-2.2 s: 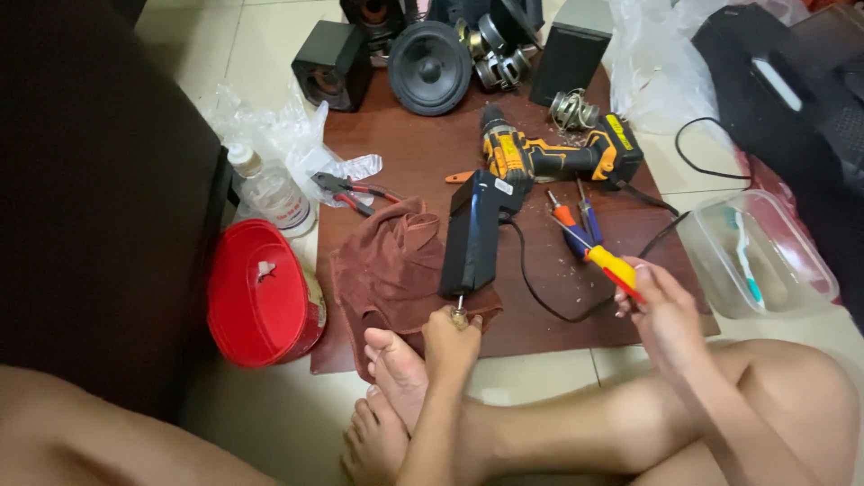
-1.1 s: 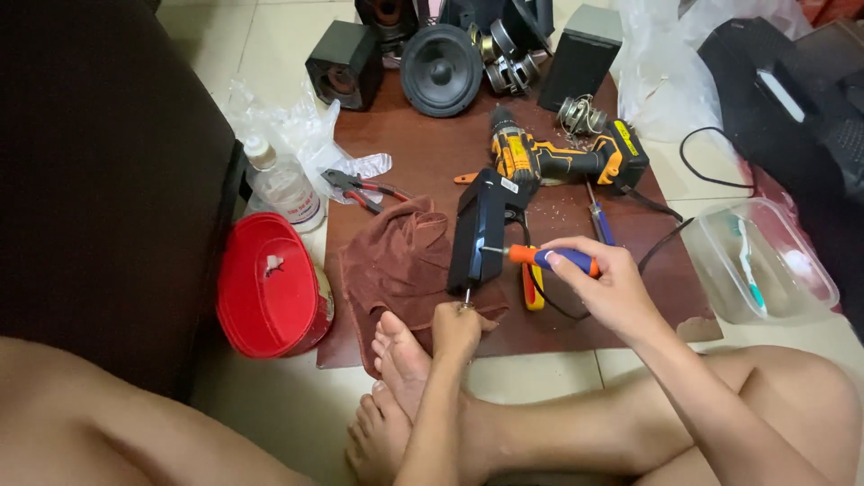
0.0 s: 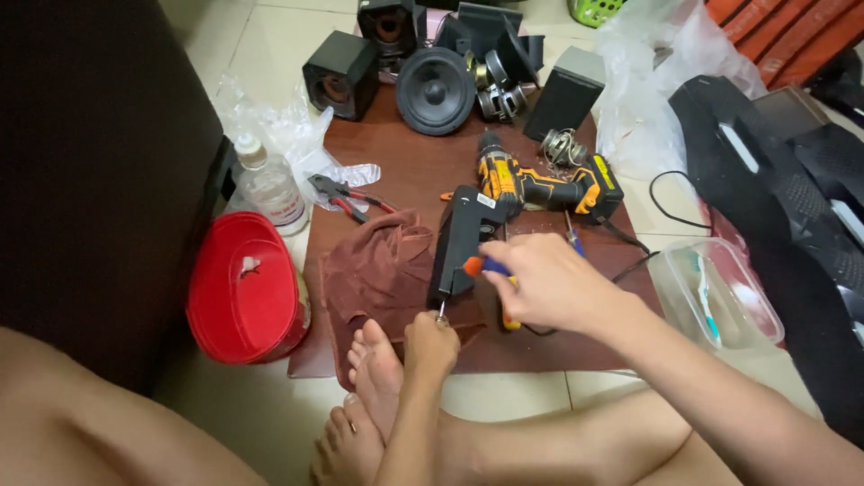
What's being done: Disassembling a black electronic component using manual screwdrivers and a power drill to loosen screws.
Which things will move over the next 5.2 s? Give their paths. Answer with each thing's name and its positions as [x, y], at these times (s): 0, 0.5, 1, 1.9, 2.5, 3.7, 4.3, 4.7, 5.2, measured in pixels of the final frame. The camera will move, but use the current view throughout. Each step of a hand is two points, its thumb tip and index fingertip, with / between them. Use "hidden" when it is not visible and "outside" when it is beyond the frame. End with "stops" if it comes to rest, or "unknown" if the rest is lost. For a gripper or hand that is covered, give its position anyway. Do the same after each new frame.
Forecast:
stubby orange and blue screwdriver: [485, 267] [472, 274] [463, 280] [485, 262] [481, 271] [462, 261] [481, 261] [477, 265] [471, 270]
left hand: [438, 321]/[452, 334] [437, 326]/[447, 326] [438, 326]/[445, 324] [437, 329]/[443, 327] [433, 326]/[437, 322] [427, 327]/[432, 322] [432, 329]/[436, 318] [437, 332]/[440, 324] [430, 326]/[434, 318]
right hand: [490, 278]/[488, 262] [486, 297]/[490, 287] [489, 303]/[481, 289] [503, 274]/[494, 270] [499, 291]/[507, 303] [498, 283]/[488, 272] [509, 274]/[516, 268] [495, 265]/[500, 261] [488, 288]/[499, 295]

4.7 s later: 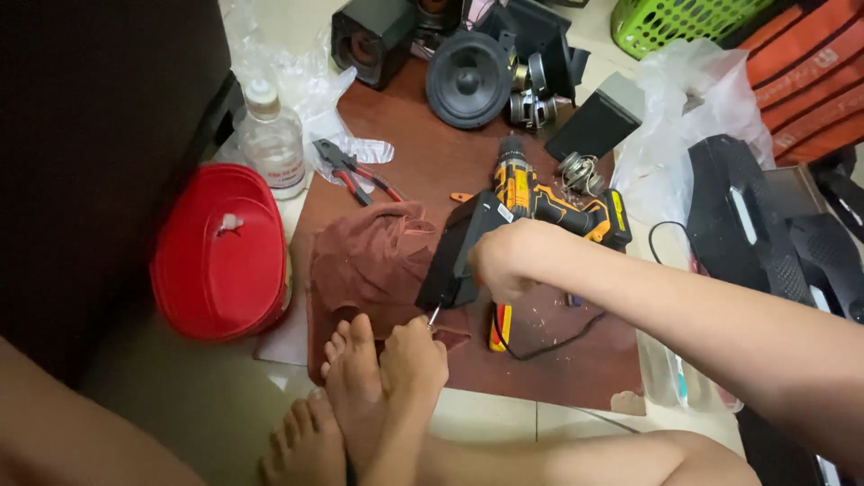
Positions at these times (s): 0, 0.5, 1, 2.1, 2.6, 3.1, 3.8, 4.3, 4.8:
black L-shaped speaker unit: [456, 248] [464, 243] [475, 249] [495, 287] [459, 272] [462, 273] [458, 275] [464, 285] [478, 291]
stubby orange and blue screwdriver: [491, 287] [486, 292] [486, 284] [559, 345] [483, 362] [482, 352] [485, 357] [490, 329] [538, 339]
screwdriver with tan taped handle: [432, 320] [427, 314] [432, 316] [478, 416] stops
left hand: [429, 344]/[432, 335] [423, 337]/[427, 328] [456, 362]/[426, 340] [508, 222]/[470, 209] [471, 212]/[458, 214] [469, 211]/[457, 215] [466, 213]/[455, 216] [483, 226]/[472, 222] [495, 234]/[489, 227]
right hand: [514, 294]/[515, 288] [499, 315]/[506, 324] [511, 317]/[511, 298] [570, 351]/[560, 328] [482, 381]/[480, 352] [482, 367]/[485, 362] [481, 367]/[495, 394] [495, 341]/[507, 353] [539, 349]/[534, 346]

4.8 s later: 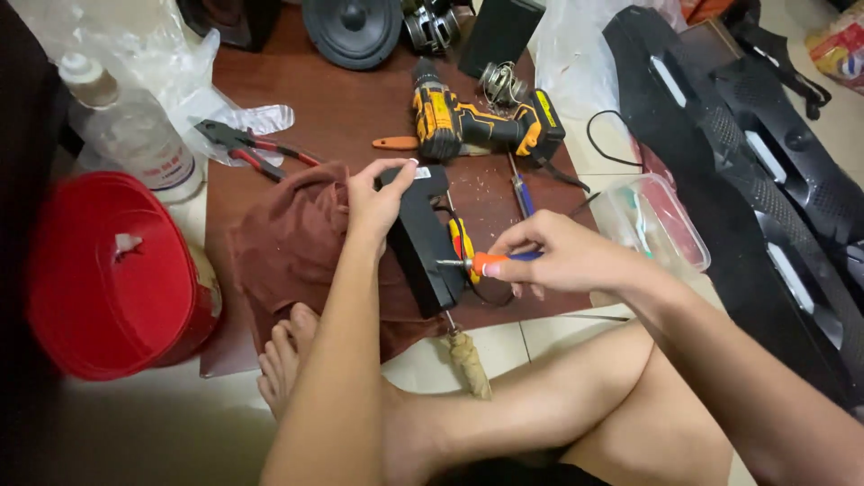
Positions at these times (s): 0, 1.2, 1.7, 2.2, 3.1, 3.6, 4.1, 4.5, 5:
black L-shaped speaker unit: [421, 236] [421, 235] [424, 237] [416, 240] [448, 240] [427, 169] [433, 148] [432, 150] [374, 207]
stubby orange and blue screwdriver: [494, 262] [466, 285] [462, 277] [473, 255] [528, 252] stops
screwdriver with tan taped handle: [466, 359] [466, 359] [466, 359] [466, 359] [475, 361] [508, 326] [516, 318] [514, 324] [471, 369]
left hand: [419, 169]/[411, 164] [406, 168]/[407, 165] [404, 170]/[406, 168] [402, 172]/[401, 167] [428, 235]/[411, 282] [400, 185]/[420, 185] [406, 185]/[446, 164] [412, 200]/[453, 185] [349, 249]/[456, 189]
right hand: [496, 271]/[492, 271] [470, 298]/[478, 309] [471, 290]/[484, 303] [477, 261]/[474, 267] [471, 389]/[475, 374] [520, 349]/[512, 322] [525, 328]/[521, 309] [520, 335]/[526, 305] [458, 391]/[466, 368]

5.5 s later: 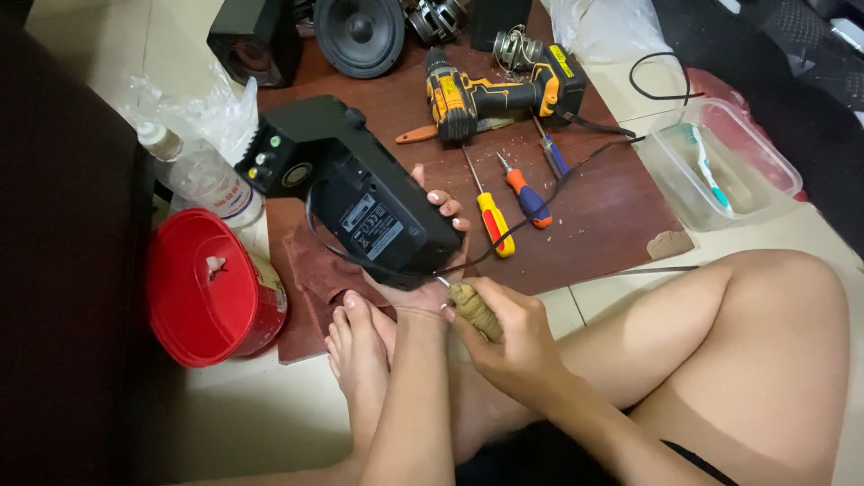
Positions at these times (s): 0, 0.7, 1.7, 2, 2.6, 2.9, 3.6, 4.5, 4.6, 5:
black L-shaped speaker unit: [358, 193] [411, 200] [402, 207] [404, 205] [419, 196] [438, 185] [452, 156] [404, 133] [408, 134] [403, 140]
screwdriver with tan taped handle: [473, 308] [478, 279] [460, 283] [462, 286] [475, 283] [497, 264] [526, 253] [498, 239] [499, 236] [484, 239]
left hand: [350, 222]/[423, 166] [387, 195]/[427, 221] [364, 209]/[418, 210] [365, 203]/[421, 208] [383, 183]/[436, 201] [412, 158]/[447, 192] [433, 131]/[455, 172] [374, 102]/[421, 138] [376, 104]/[422, 139] [391, 114]/[416, 164]
right hand: [452, 316]/[454, 296] [466, 284]/[471, 275] [460, 289]/[471, 299] [460, 290]/[472, 305] [473, 288]/[487, 297] [490, 270]/[505, 291] [520, 267]/[525, 293] [483, 241]/[490, 268] [485, 238]/[484, 266] [478, 235]/[482, 272]

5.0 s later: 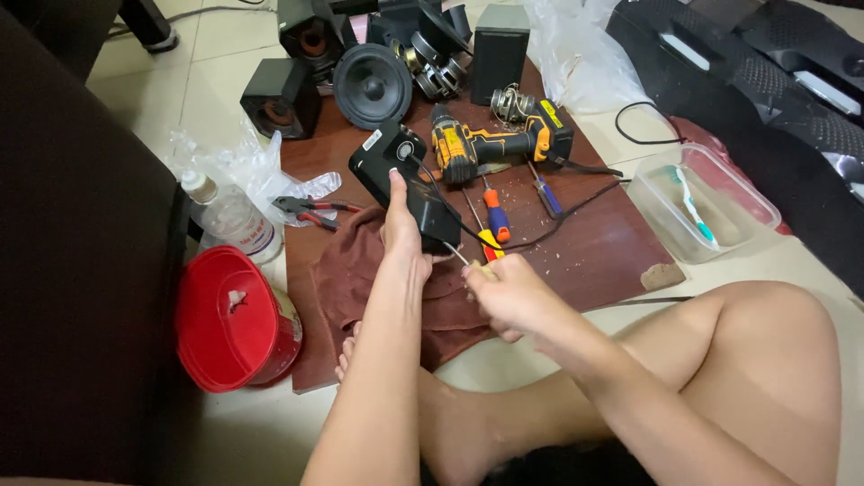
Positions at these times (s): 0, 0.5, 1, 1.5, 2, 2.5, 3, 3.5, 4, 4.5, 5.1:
black L-shaped speaker unit: [406, 185] [407, 202] [412, 222] [394, 229] [384, 237] [382, 239] [382, 218] [388, 220] [389, 221] [374, 239] [392, 229]
screwdriver with tan taped handle: [478, 270] [474, 274] [466, 296] [467, 283] [456, 284] [456, 282] [469, 269] [478, 273] [481, 278] [452, 290] [471, 274]
left hand: [396, 163]/[418, 206] [389, 181]/[416, 215] [394, 208]/[422, 234] [369, 222]/[411, 239] [359, 236]/[403, 248] [356, 238]/[400, 250] [315, 218]/[378, 228] [315, 190]/[349, 212] [328, 200]/[369, 208] [314, 228]/[343, 225] [350, 223]/[375, 251]
right hand: [474, 268]/[478, 302] [472, 281]/[475, 304] [463, 299]/[472, 323] [474, 301]/[497, 324] [469, 300]/[487, 321] [470, 296]/[490, 311] [466, 275]/[485, 295] [468, 285]/[489, 296] [474, 286]/[493, 300] [439, 306]/[462, 311] [455, 279]/[473, 289]

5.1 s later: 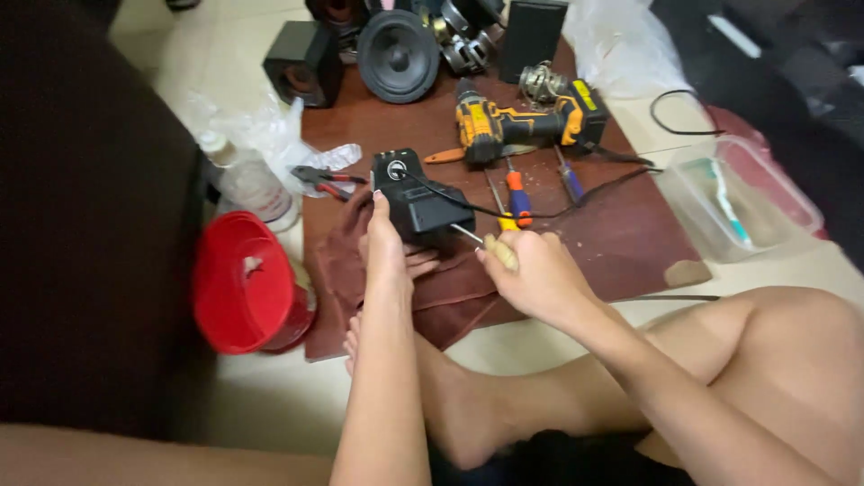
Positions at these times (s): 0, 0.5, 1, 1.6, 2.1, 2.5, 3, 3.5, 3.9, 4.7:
black L-shaped speaker unit: [419, 198] [415, 218] [419, 213] [456, 197] [437, 189] [441, 192] [440, 200] [428, 203] [414, 204] [411, 205]
screwdriver with tan taped handle: [497, 250] [470, 307] [475, 302] [484, 299] [574, 267] [535, 286] [503, 294] [494, 287] [473, 275] [482, 248]
left hand: [379, 188]/[399, 219] [446, 222]/[382, 227] [447, 220]/[398, 225] [475, 213]/[431, 209] [453, 194]/[424, 197] [456, 204]/[436, 208] [457, 218]/[430, 216] [445, 218]/[415, 225] [430, 213]/[406, 231] [428, 213]/[404, 231]
right hand: [481, 253]/[497, 265] [476, 326]/[490, 315] [490, 314]/[499, 311] [488, 319]/[504, 320] [558, 269]/[554, 284] [523, 299]/[517, 272] [508, 310]/[498, 292] [496, 298]/[496, 298] [482, 291]/[482, 284] [486, 260]/[495, 264]

